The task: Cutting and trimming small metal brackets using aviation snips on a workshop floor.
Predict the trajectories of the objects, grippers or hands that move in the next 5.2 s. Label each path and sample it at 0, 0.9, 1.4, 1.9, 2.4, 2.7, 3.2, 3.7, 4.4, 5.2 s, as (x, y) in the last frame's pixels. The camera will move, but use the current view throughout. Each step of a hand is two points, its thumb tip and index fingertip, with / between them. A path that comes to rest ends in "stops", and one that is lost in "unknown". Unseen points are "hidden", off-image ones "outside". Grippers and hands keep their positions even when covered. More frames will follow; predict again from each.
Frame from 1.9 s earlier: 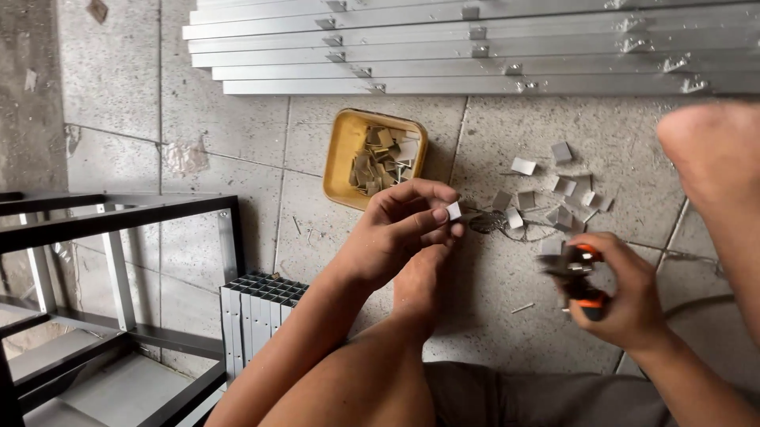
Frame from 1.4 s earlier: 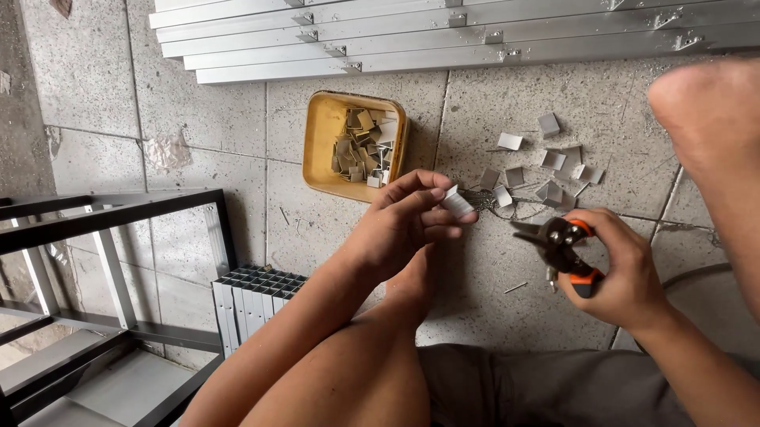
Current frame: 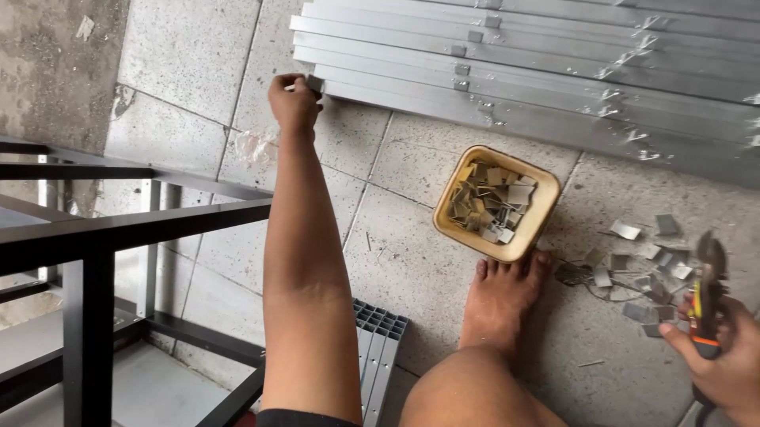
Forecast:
orange-handled aviation snips: (708, 302) (651, 302) (647, 308) (637, 301) (635, 303) (631, 303) (624, 307) (663, 302) (669, 306) (693, 307)
small metal angle bracket: (313, 84) (307, 96) (312, 92) (318, 91) (319, 92) (274, 77) hidden hidden hidden hidden
left hand: (301, 81)/(303, 79) (295, 92)/(301, 90) (305, 92)/(308, 88) (315, 92)/(316, 87) (309, 97)/(306, 92) (273, 87)/(265, 81) (479, 190)/(478, 186) (452, 192)/(443, 193) (470, 184)/(467, 192) (552, 216)/(564, 209)
right hand: (670, 331)/(700, 299) (640, 337)/(667, 299) (639, 340)/(664, 299) (631, 338)/(660, 297) (629, 338)/(657, 298) (629, 337)/(658, 297) (625, 333)/(659, 300) (648, 338)/(688, 303) (653, 343)/(694, 304) (671, 346)/(710, 309)

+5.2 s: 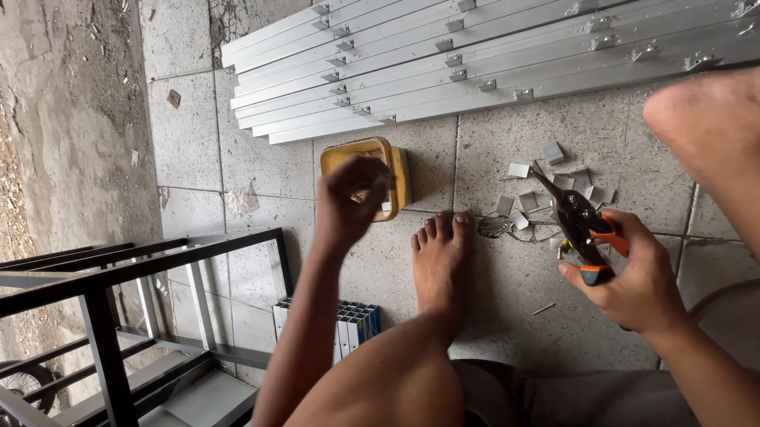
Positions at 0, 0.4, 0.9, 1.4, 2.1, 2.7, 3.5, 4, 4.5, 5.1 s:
orange-handled aviation snips: (578, 225) (581, 230) (547, 256) (548, 262) (599, 231) (592, 232) (586, 244) (545, 258) (531, 271) (542, 263)
small metal angle bracket: (387, 181) (455, 202) (469, 232) (472, 245) (509, 248) (521, 223) stops
small metal angle bracket: hidden hidden hidden hidden hidden hidden (419, 209) (464, 212) (473, 228) (465, 194)
left hand: (387, 181)/(388, 172) (454, 213)/(459, 186) (467, 231)/(471, 188) (468, 245)/(474, 212) (495, 252)/(498, 233) (356, 189)/(358, 177) (423, 227)/(415, 203) (460, 219)/(455, 208) (470, 227)/(465, 223) (469, 191)/(467, 187)
right hand: (568, 270)/(594, 223) (569, 272)/(588, 220) (567, 290)/(562, 231) (567, 299)/(561, 237) (583, 259)/(598, 244) (579, 269)/(593, 250) (577, 279)/(587, 249) (547, 301)/(553, 243) (534, 319)/(536, 255) (546, 289)/(545, 276)

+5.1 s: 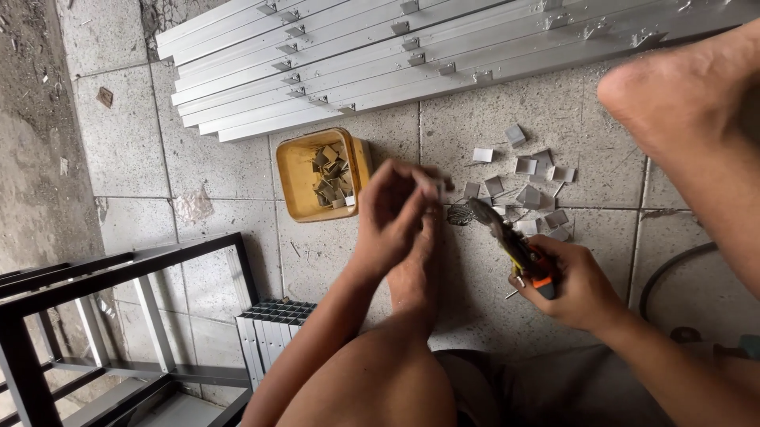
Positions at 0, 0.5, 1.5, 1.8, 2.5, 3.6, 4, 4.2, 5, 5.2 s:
orange-handled aviation snips: (518, 251) (558, 214) (540, 230) (548, 227) (563, 217) (548, 227) (545, 234) (535, 240) (512, 264) (517, 258)
small metal angle bracket: (433, 190) (402, 88) (422, 88) (466, 145) hidden hidden hidden hidden hidden hidden
small metal angle bracket: hidden hidden hidden hidden hidden (319, 202) (400, 212) (435, 217) (458, 235) (459, 237)
left hand: (437, 187)/(435, 182) (400, 93)/(411, 84) (406, 85)/(407, 85) (457, 134)/(461, 137) (339, 192)/(338, 190) (311, 213)/(304, 220) (398, 223)/(400, 207) (430, 222)/(428, 205) (453, 236)/(422, 232) (457, 238)/(430, 230)
right hand: (523, 278)/(521, 265) (552, 254)/(558, 238) (541, 265)/(547, 247) (542, 262)/(550, 244) (550, 259)/(560, 242) (542, 268)/(550, 247) (542, 273)/(550, 246) (537, 278)/(543, 241) (516, 286)/(513, 263) (518, 278)/(517, 248)

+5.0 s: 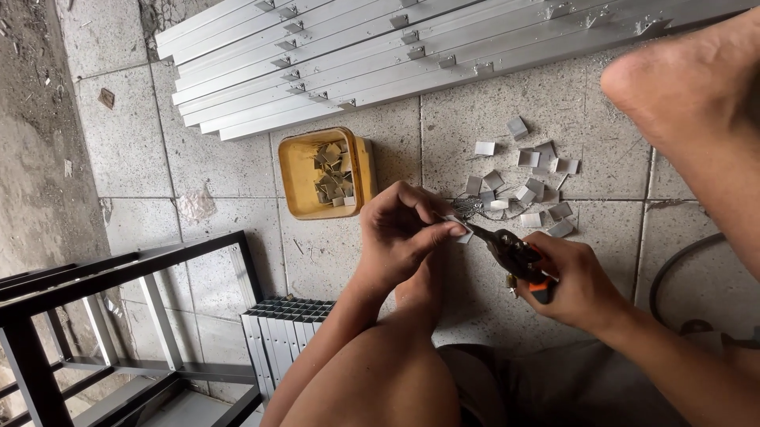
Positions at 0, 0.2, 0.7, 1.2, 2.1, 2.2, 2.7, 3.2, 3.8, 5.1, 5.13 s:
orange-handled aviation snips: (515, 259) (519, 252) (524, 249) (523, 248) (518, 245) (522, 245) (536, 232) (519, 237) (517, 237) stops
small metal angle bracket: (461, 229) (463, 230) (464, 235) (463, 236) (457, 224) (458, 225) (412, 113) (420, 86) (414, 90) (415, 85) (415, 84)
left hand: (456, 229)/(425, 226) (460, 231)/(433, 224) (459, 238)/(439, 227) (459, 240)/(445, 222) (453, 228)/(443, 223) (455, 230)/(444, 224) (412, 116)/(409, 102) (415, 88)/(408, 88) (415, 93)/(422, 86) (416, 85)/(413, 78) (415, 86)/(412, 78)
right hand: (519, 281)/(516, 258) (521, 272)/(520, 242) (541, 264)/(541, 233) (533, 271)/(535, 223) (533, 275)/(532, 223) (539, 266)/(538, 228) (543, 262)/(545, 236) (534, 268)/(535, 235) (534, 270)/(535, 238) (529, 275)/(533, 234) (530, 276)/(534, 234)

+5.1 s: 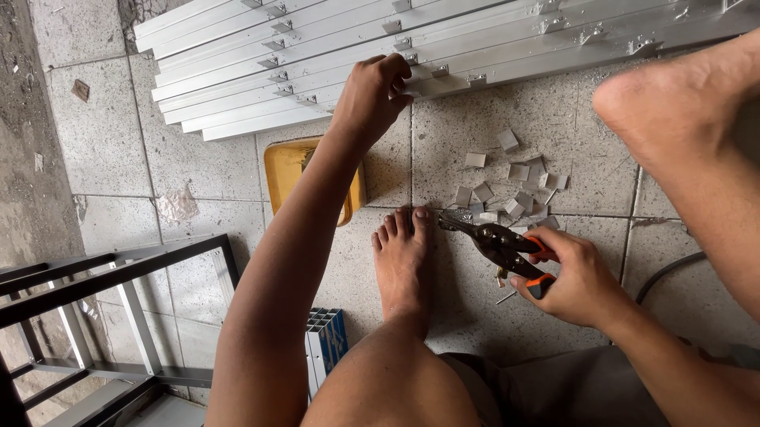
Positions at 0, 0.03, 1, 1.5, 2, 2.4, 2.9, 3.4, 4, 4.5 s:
orange-handled aviation snips: (505, 248) (505, 247) (529, 252) (521, 260) (524, 253) (518, 254) (562, 256) (606, 216) (532, 295) (510, 288)
small metal angle bracket: (410, 88) (410, 86) (415, 82) (410, 85) (411, 85) (411, 86) (449, 125) hidden hidden hidden
left hand: (410, 88)/(408, 81) (410, 88)/(407, 81) (396, 115)/(405, 76) (398, 108)/(401, 79) (404, 116)/(404, 79) (420, 104)/(406, 89) (447, 138)/(448, 136) (301, 182)/(302, 171) (311, 162)/(311, 166) (362, 325)/(355, 297)
right hand: (520, 284)/(526, 243) (521, 285)/(526, 243) (535, 286)/(535, 241) (523, 292)/(527, 246) (525, 285)/(524, 244) (520, 286)/(522, 244) (542, 282)/(545, 237) (569, 257)/(573, 233) (509, 318)/(494, 278) (508, 316)/(497, 261)

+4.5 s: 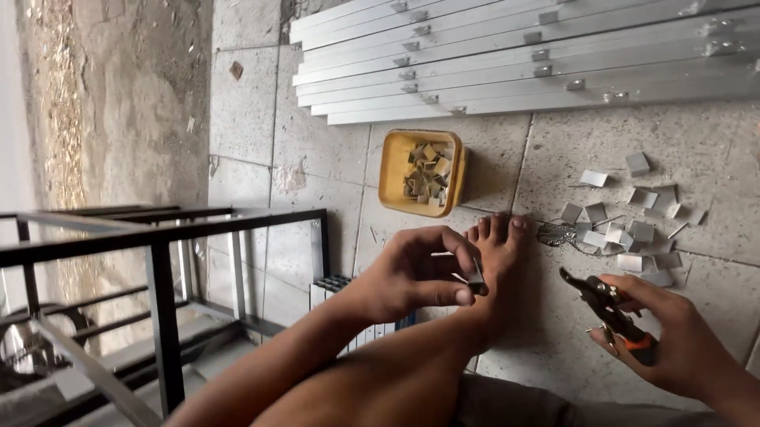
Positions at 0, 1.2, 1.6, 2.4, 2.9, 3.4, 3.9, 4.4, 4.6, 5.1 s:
orange-handled aviation snips: (609, 313) (602, 319) (607, 325) (616, 326) (683, 266) (671, 274) (656, 277) (651, 278) (650, 276) (644, 283)
small metal angle bracket: (475, 283) (530, 276) (536, 291) (545, 302) (573, 234) hidden hidden hidden hidden hidden
small metal angle bracket: hidden hidden hidden hidden hidden hidden (416, 175) (386, 182) (380, 184) (462, 212)
left hand: (465, 298)/(461, 272) (521, 283)/(493, 277) (526, 290)/(495, 284) (524, 294)/(502, 294) (562, 250)/(561, 230) (406, 185)/(408, 174) (412, 181)/(414, 169) (382, 178)/(381, 170) (381, 185)/(372, 176) (448, 198)/(457, 190)
right hand: (601, 343)/(598, 282) (595, 354)/(599, 280) (609, 343)/(612, 296) (618, 335)/(616, 311) (644, 304)/(662, 279) (637, 313)/(651, 284) (632, 318)/(651, 296) (629, 318)/(653, 304) (629, 318)/(653, 301) (626, 321)/(638, 288)

